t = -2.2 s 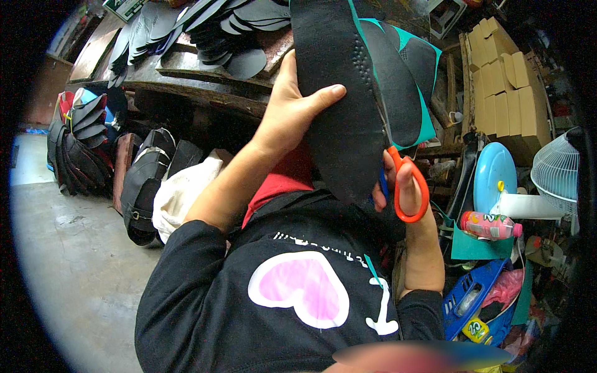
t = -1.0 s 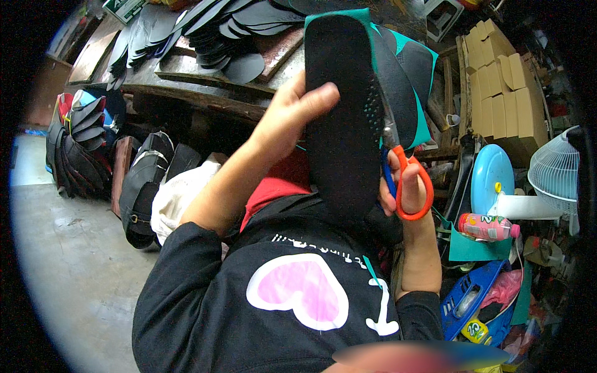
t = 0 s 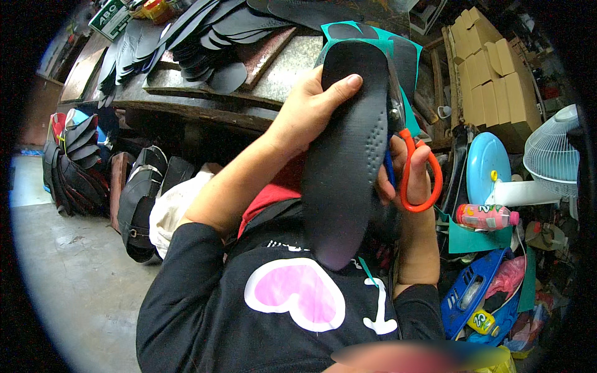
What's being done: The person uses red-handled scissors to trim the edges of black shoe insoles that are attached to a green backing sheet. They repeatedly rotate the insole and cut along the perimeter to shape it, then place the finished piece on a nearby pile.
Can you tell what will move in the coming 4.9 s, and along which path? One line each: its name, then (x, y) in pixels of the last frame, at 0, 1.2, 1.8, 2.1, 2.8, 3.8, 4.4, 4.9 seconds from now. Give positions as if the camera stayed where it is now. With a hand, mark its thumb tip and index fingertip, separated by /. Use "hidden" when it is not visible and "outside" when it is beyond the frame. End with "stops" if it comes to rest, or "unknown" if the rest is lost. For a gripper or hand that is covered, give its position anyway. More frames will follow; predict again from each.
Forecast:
scissors with red and blue handles: (402, 135) (402, 157) (379, 152) (380, 146) (386, 156) (420, 170) (439, 145) (474, 145)
black insole with green backing: (350, 149) (299, 157) (286, 106) (285, 121) (276, 84) (254, 5) hidden hidden
black insole with green backing: (396, 84) (396, 84) (396, 84) (396, 84) (396, 84) (396, 84) (396, 84) (382, 142)
left hand: (361, 78)/(362, 78) (342, 133)/(338, 126) (333, 105)/(344, 105) (340, 115)/(352, 131) (337, 115)/(337, 126) (245, 34)/(237, 11) (264, 13)/outside (389, 144)/(406, 100)
right hand: (435, 149)/(365, 147) (438, 171)/(385, 186) (400, 170)/(361, 170) (415, 164)/(345, 144) (416, 176)/(366, 183) (439, 184)/(401, 188) (420, 152)/(423, 150) (446, 164)/(454, 149)

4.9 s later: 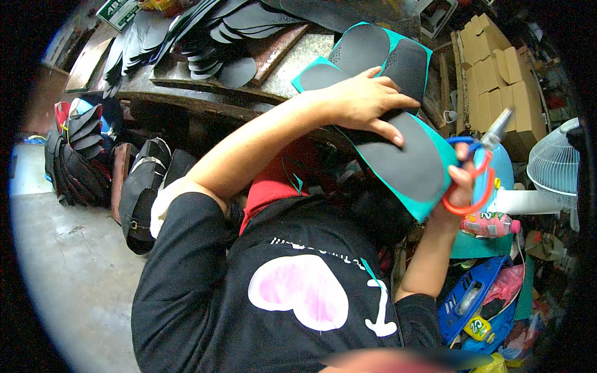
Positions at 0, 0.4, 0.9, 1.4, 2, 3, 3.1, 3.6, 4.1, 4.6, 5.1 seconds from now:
scissors with red and blue handles: (480, 152) (444, 158) (437, 137) (383, 166) (381, 175) (396, 175) (395, 175) (398, 169) (391, 163) (398, 157) (400, 143)
black insole with green backing: (392, 145) (371, 94) (360, 105) (327, 81) (325, 92) (346, 106) (345, 106) (352, 115) (350, 122) (356, 132) (346, 114)
left hand: (397, 147)/(415, 104) (364, 85)/(362, 72) (362, 114)/(350, 79) (352, 114)/(338, 84) (356, 119)/(346, 97) (362, 127)/(353, 101) (362, 127)/(353, 102) (364, 143)/(360, 117) (350, 121)/(346, 91) (355, 117)/(347, 95) (346, 99)/(342, 80)
right hand: (452, 170)/(460, 155) (421, 169)/(418, 152) (405, 144)/(410, 138) (376, 186)/(366, 177) (405, 204)/(356, 195) (419, 195)/(357, 172) (419, 197)/(355, 174) (423, 186)/(359, 177) (412, 184)/(371, 182) (421, 176)/(368, 148) (428, 160)/(381, 168)

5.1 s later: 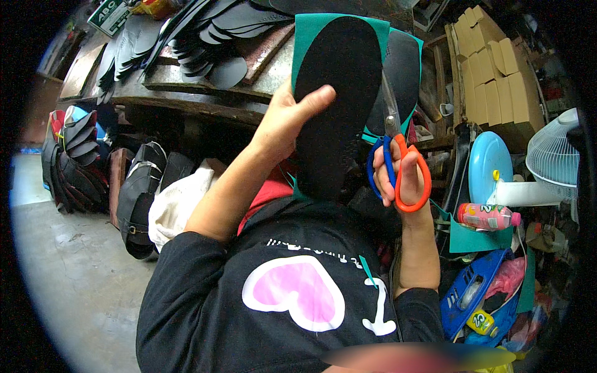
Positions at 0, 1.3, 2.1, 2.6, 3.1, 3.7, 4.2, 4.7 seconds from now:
scissors with red and blue handles: (395, 137) (404, 149) (383, 161) (378, 156) (384, 164) (387, 166) (387, 165) (391, 159)
black insole with green backing: (336, 110) (304, 150) (275, 75) (275, 86) (290, 75) (323, 92) (332, 109) (344, 121)
left hand: (337, 95)/(333, 76) (315, 132)/(323, 112) (310, 108)/(320, 89) (331, 112)/(331, 100) (335, 120)/(330, 100) (342, 152)/(345, 126) (338, 177)/(346, 146) (338, 203)/(350, 178)
right hand: (424, 154)/(376, 163) (440, 160)/(381, 173) (395, 190)/(371, 182) (417, 179)/(349, 179) (412, 187)/(363, 188) (417, 187)/(365, 191) (414, 185)/(365, 189) (412, 180)/(363, 177)

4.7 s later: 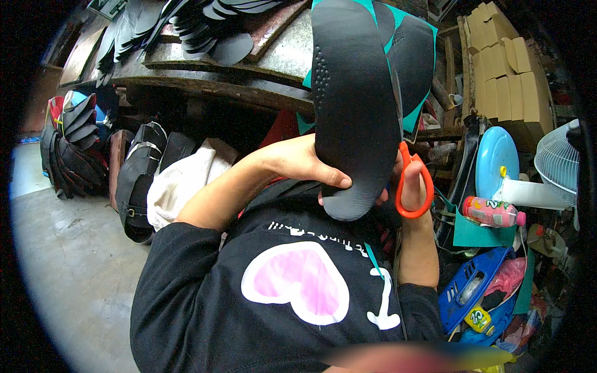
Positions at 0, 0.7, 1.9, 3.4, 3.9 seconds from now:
scissors with red and blue handles: (403, 145) (405, 132) (422, 107) (391, 135) (397, 131)
black insole with green backing: (355, 103) (358, 119) (355, 116) (284, 57) (290, 67)
left hand: (346, 188)/(358, 162) (368, 85)/(350, 43) (384, 54)/(382, 65) (347, 79)/(349, 73) (360, 87)/(360, 91)
right hand: (425, 168)/(372, 162) (427, 156)/(366, 135) (455, 137)/(381, 124) (410, 160)/(376, 158) (433, 156)/(367, 152)

